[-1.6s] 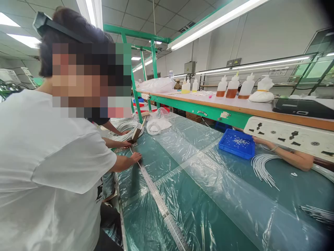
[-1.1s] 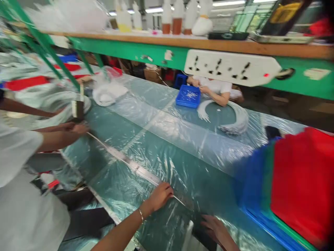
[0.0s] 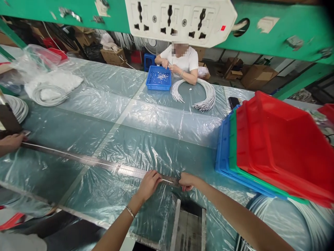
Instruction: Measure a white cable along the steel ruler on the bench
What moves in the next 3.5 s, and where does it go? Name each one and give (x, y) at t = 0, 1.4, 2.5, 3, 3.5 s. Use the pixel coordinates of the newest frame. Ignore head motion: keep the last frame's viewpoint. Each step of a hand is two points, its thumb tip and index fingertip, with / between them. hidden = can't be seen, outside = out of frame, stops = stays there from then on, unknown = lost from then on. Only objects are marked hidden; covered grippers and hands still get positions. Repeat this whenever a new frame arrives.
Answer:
single white cable: (102, 162) (112, 169) (101, 164) (100, 165) (101, 167)
left hand: (162, 178)/(160, 179) (168, 183)/(166, 183) (134, 185)/(135, 185) (129, 173)/(144, 173) (128, 171)/(146, 174)
right hand: (182, 185)/(183, 188) (179, 182)/(184, 190) (182, 184)/(184, 190) (181, 185)/(183, 189) (205, 194)/(200, 192)

